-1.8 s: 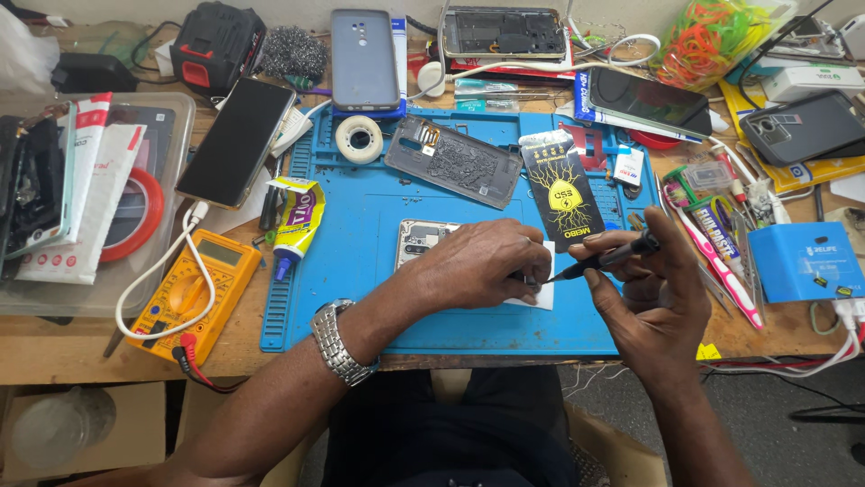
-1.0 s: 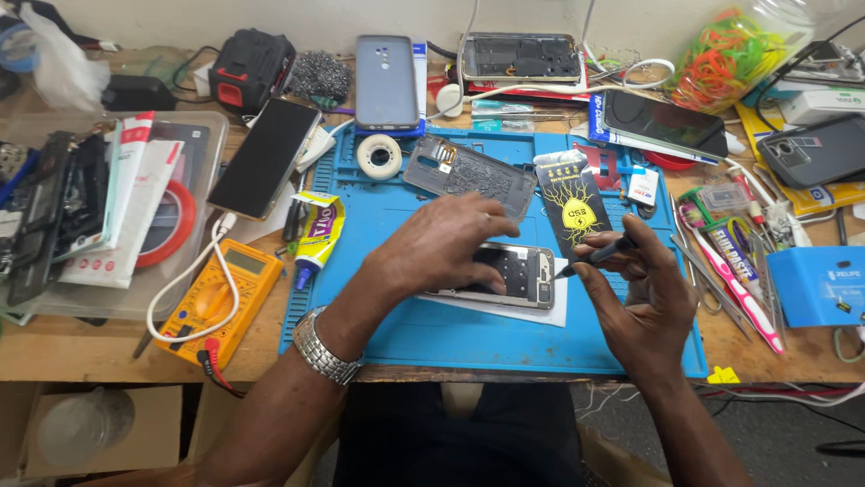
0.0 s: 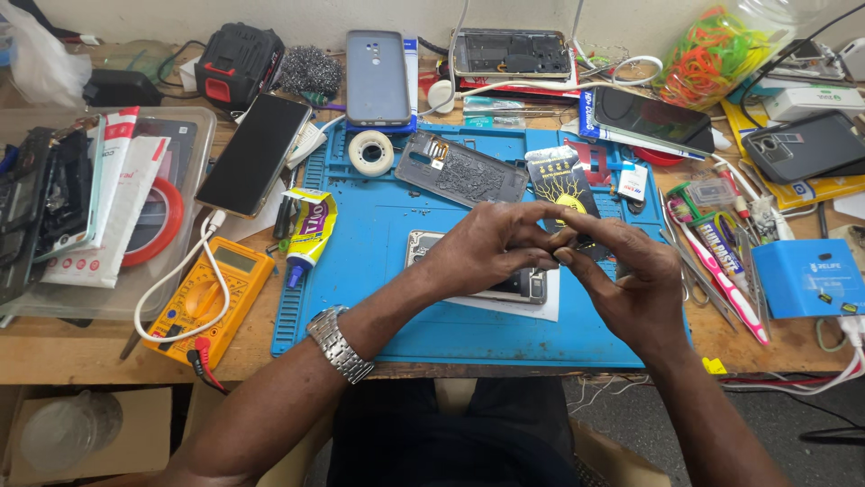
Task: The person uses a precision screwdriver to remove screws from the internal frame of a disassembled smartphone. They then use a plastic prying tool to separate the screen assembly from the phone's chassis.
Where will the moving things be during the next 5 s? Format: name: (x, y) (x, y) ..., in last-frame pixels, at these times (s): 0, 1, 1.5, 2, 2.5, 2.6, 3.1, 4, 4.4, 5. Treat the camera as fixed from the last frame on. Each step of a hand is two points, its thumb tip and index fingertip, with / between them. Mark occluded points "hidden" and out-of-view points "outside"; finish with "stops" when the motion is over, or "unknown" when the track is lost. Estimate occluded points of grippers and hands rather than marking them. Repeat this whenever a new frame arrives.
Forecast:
black precision screwdriver: (574, 241) (575, 239) (568, 245) (570, 239) (592, 238) (595, 236) (630, 230) (569, 227) (581, 227) (578, 225)
left hand: (550, 268)/(566, 212) (568, 274)/(592, 200) (559, 277)/(578, 196) (561, 267)/(574, 211) (521, 267)/(528, 262) (526, 271)/(530, 263) (424, 200)/(425, 195) (492, 305)/(508, 246) (569, 257)/(587, 192) (566, 259)/(591, 180)
right hand: (560, 256)/(571, 208) (560, 255)/(572, 204) (557, 258)/(573, 202) (555, 261)/(588, 195) (574, 258)/(631, 178) (576, 256)/(642, 177) (596, 246)/(671, 183) (551, 246)/(569, 186) (566, 244)/(585, 185) (567, 245)/(582, 191)

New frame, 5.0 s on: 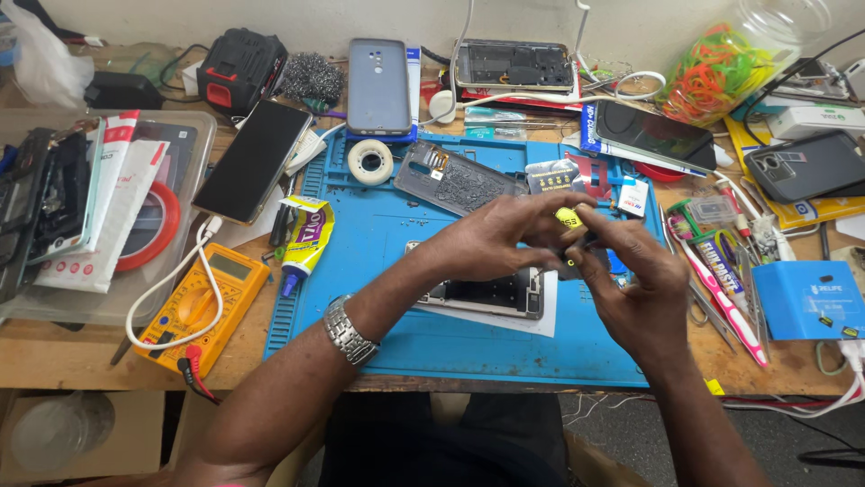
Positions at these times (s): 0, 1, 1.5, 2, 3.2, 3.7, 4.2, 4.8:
black precision screwdriver: (577, 241) (562, 241) (583, 249) (597, 238) (586, 230) stops
left hand: (564, 274)/(592, 196) (570, 277)/(589, 208) (571, 278)/(573, 224) (524, 275)/(538, 250) (562, 258)/(572, 197) (577, 262)/(593, 194) (575, 259)/(580, 191) (567, 250)/(581, 193)
right hand: (566, 260)/(582, 207) (571, 252)/(572, 201) (563, 265)/(583, 206) (584, 257)/(636, 187) (568, 247)/(583, 191) (571, 243)/(587, 190) (573, 239)/(590, 188) (570, 245)/(592, 184)

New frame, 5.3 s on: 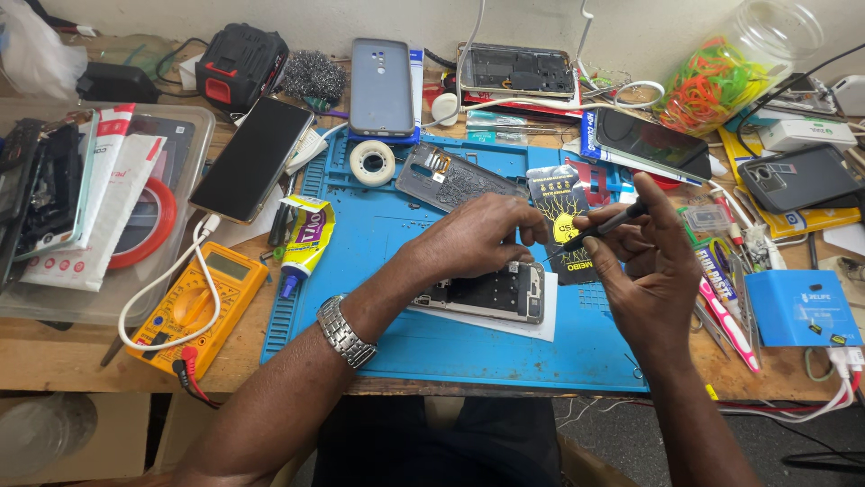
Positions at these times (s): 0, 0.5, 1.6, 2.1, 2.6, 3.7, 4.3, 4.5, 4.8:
black precision screwdriver: (601, 227) (572, 236) (578, 238) (572, 235) (573, 229) (572, 231) (568, 236) (574, 235) (579, 232)
left hand: (529, 260)/(539, 241) (515, 294)/(517, 262) (558, 256)/(561, 198) (566, 260)/(565, 200) (561, 247)/(569, 181) (569, 261)/(572, 204) (513, 255)/(528, 261) (512, 256)/(529, 263) (521, 264)/(528, 263)
right hand: (585, 245)/(635, 177) (557, 254)/(590, 196) (558, 250)/(575, 193) (556, 246)/(565, 183) (560, 239)/(572, 179) (566, 245)/(585, 183) (561, 251)/(584, 184) (561, 252)/(595, 178) (562, 251)/(606, 174)

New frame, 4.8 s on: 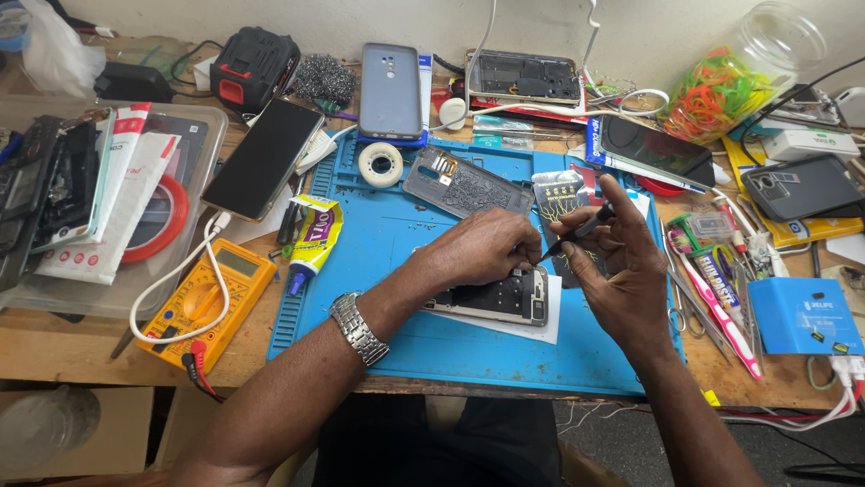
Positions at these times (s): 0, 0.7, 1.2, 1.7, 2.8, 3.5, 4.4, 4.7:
black precision screwdriver: (578, 231) (641, 267) (621, 274) stops
disassembled smartphone with silver frame and cracked screen: (482, 291) (476, 292) (479, 289) (487, 291) (494, 266) (474, 274) (426, 193) (374, 219)
left hand: (522, 265)/(529, 264) (416, 214)/(411, 209) (422, 308)/(431, 245) (432, 299)/(446, 241) (440, 301)/(444, 259) (454, 311)/(488, 257) (399, 200)/(430, 187) (327, 221)/(390, 209)
right hand: (563, 252)/(606, 176) (630, 272)/(667, 208) (592, 280)/(599, 232) (521, 291)/(518, 266) (537, 295)/(542, 292) (605, 297)/(616, 266) (577, 364)/(581, 345) (510, 269)/(520, 259)

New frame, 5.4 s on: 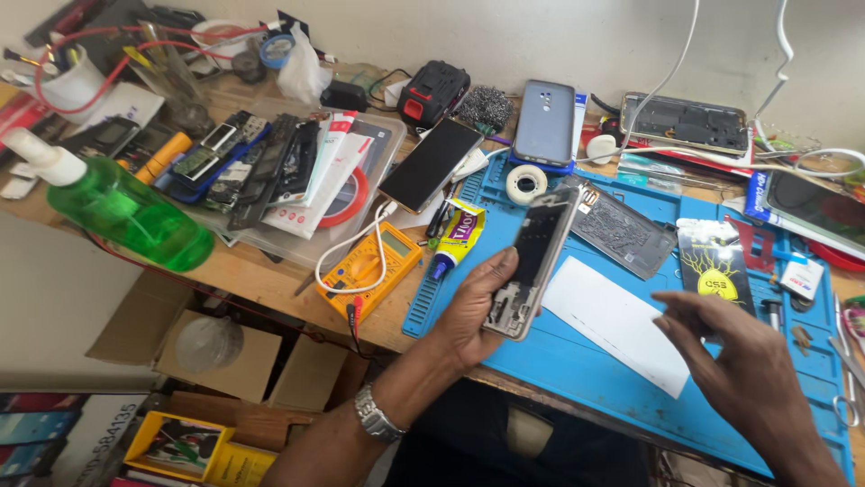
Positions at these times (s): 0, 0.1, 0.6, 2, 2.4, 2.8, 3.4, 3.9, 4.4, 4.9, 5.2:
disassembled smartphone with silver frame and cracked screen: (532, 261) (542, 263) (547, 266) (572, 259) (583, 274) (514, 198) (568, 288) (577, 293) (582, 291) stops
left hand: (511, 249)/(535, 257) (519, 253)/(541, 264) (523, 254)/(549, 246) (577, 275)/(541, 222) (589, 279)/(561, 233) (517, 214)/(495, 167) (569, 296)/(541, 242) (590, 318)/(552, 248) (601, 317)/(554, 244) stops
right hand: (654, 323)/(657, 296) (663, 342)/(669, 316) (673, 359)/(675, 332) (598, 334)/(614, 306) outside (846, 77)/(826, 70) outside/(766, 439) (729, 431)/(716, 412) (660, 364)/(663, 350) (656, 365)/(658, 349) (651, 366)/(640, 349)

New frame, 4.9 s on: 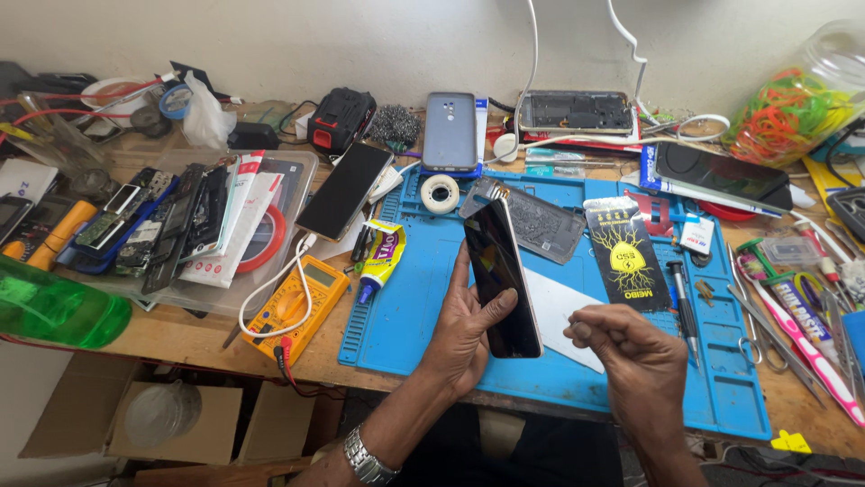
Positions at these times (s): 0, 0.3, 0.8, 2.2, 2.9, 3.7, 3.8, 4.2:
disassembled smartphone with silver frame and cracked screen: (503, 277) (500, 276) (497, 278) (495, 275) (502, 260) (496, 208) (495, 207) (489, 208)
small thin prying tool: hidden hidden hidden hidden (544, 278) (532, 230) (529, 229) (524, 227)
left hand: (516, 298)/(474, 237) (514, 296)/(473, 237) (512, 298)/(467, 238) (509, 295)/(456, 233) (507, 281)/(455, 216) (493, 223)/(457, 167) (490, 224)/(455, 168) (486, 222)/(450, 169)
right hand: (578, 327)/(576, 312) (578, 329)/(566, 316) (567, 322)/(563, 310) (615, 302)/(622, 293) (549, 287)/(542, 276) (543, 239)/(534, 227) (543, 240)/(531, 228) (547, 239)/(528, 232)

